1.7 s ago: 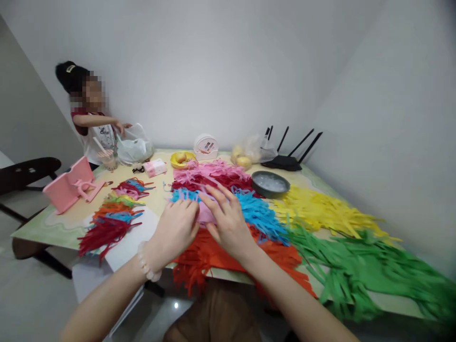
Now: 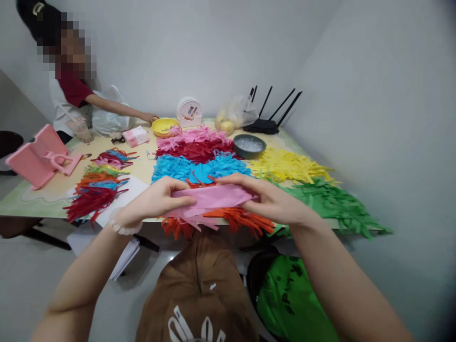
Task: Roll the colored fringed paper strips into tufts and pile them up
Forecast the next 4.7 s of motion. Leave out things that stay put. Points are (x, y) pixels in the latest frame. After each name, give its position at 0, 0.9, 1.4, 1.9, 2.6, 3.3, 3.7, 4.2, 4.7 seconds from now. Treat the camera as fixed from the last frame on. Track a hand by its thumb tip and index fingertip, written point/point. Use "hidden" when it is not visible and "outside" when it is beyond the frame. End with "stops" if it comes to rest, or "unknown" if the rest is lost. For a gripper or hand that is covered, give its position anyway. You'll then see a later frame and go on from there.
pink fringed paper strip: (212, 198) (209, 193) (208, 193) (208, 194) (207, 197) (206, 195) (201, 195) (204, 196) (203, 205)
left hand: (200, 202)/(188, 209) (185, 193)/(189, 203) (193, 200)/(195, 176) (196, 206)/(199, 188) (189, 193)/(200, 193) (192, 196)/(195, 194) (191, 194)/(193, 195) (187, 202)/(197, 205) (196, 204)/(199, 210)
right hand: (237, 204)/(216, 188) (234, 196)/(232, 203) (223, 192)/(219, 184) (222, 194)/(213, 185) (224, 196)/(219, 195) (220, 198)/(213, 193) (215, 194)/(211, 193) (218, 196)/(215, 199) (219, 210)/(202, 209)

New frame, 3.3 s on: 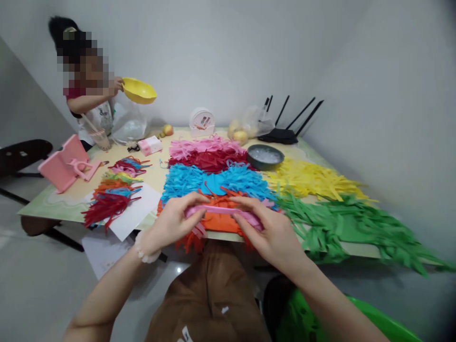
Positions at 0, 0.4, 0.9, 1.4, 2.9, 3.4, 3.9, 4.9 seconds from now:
pink fringed paper strip: (221, 210) (215, 209) (218, 211) (217, 221) hidden hidden (211, 206) (185, 229)
left hand: (206, 210)/(208, 208) (205, 208)/(207, 209) (201, 216)/(210, 219) (210, 218)/(212, 225) unknown
right hand: (236, 214)/(229, 208) (231, 210)/(226, 208) (234, 212)/(231, 215) (235, 228)/(217, 225) (254, 148)/(257, 145) unknown

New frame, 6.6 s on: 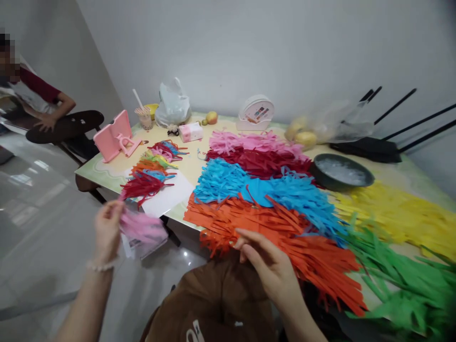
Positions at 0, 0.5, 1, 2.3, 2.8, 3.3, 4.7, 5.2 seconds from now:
yellow fringed paper strip: hidden hidden hidden outside outside (344, 145) (319, 248) (316, 248)
right hand: (244, 241)/(236, 230) (283, 277)/(271, 269) outside outside (411, 218)/(417, 211) (449, 213)/(425, 202) (416, 279)/(340, 234) (370, 262)/(344, 269)

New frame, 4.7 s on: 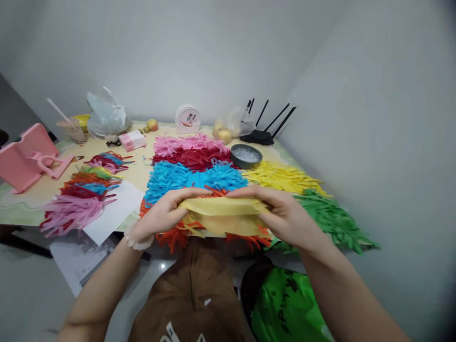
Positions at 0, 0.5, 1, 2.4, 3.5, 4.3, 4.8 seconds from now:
left hand: (188, 209)/(213, 199) (194, 227)/(206, 219) (207, 222)/(195, 233) (187, 222)/(199, 222) (200, 216)/(197, 217) (198, 216)/(203, 209) (201, 215)/(205, 215)
right hand: (261, 214)/(227, 201) (247, 213)/(232, 222) (244, 222)/(223, 224) (241, 223)/(241, 225) (237, 225)/(233, 221) (233, 218)/(227, 209) (230, 218)/(225, 214)

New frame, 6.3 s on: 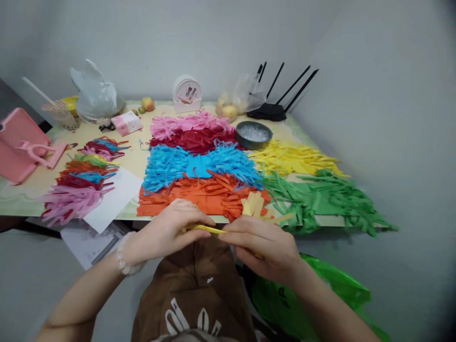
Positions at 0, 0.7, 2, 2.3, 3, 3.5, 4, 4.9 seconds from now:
yellow fringed paper strip: (212, 230) (203, 223) hidden (202, 207) (178, 232) (179, 235) (179, 236) (187, 235)
left hand: (212, 235)/(215, 231) (195, 222)/(211, 220) unknown
right hand: (235, 239)/(216, 242) (206, 227)/(207, 233) (247, 125)/(250, 123) (234, 133)/(233, 134) (189, 214)/(191, 214) (190, 222)/(191, 220) (189, 219)/(191, 218) (195, 217)/(197, 217)

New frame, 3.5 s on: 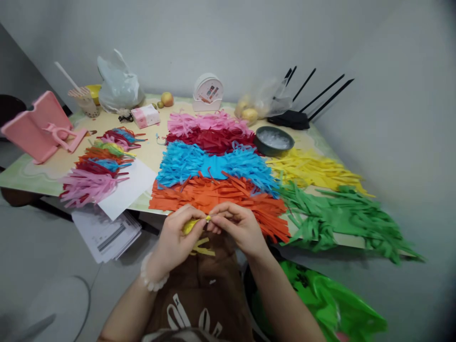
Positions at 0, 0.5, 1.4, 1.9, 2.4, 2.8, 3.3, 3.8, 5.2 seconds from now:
yellow fringed paper strip: (197, 231) (196, 232) (203, 232) (204, 236) (208, 238) (205, 241) (203, 238) (204, 244) (203, 258)
left hand: (206, 220)/(207, 226) (203, 217)/(206, 219) (208, 219)/(210, 221) (213, 220)/(213, 222) (212, 223)/(214, 223) (210, 222)/(212, 225) (209, 221)/(210, 225) (214, 226)/(210, 231) (196, 229)/(193, 236)

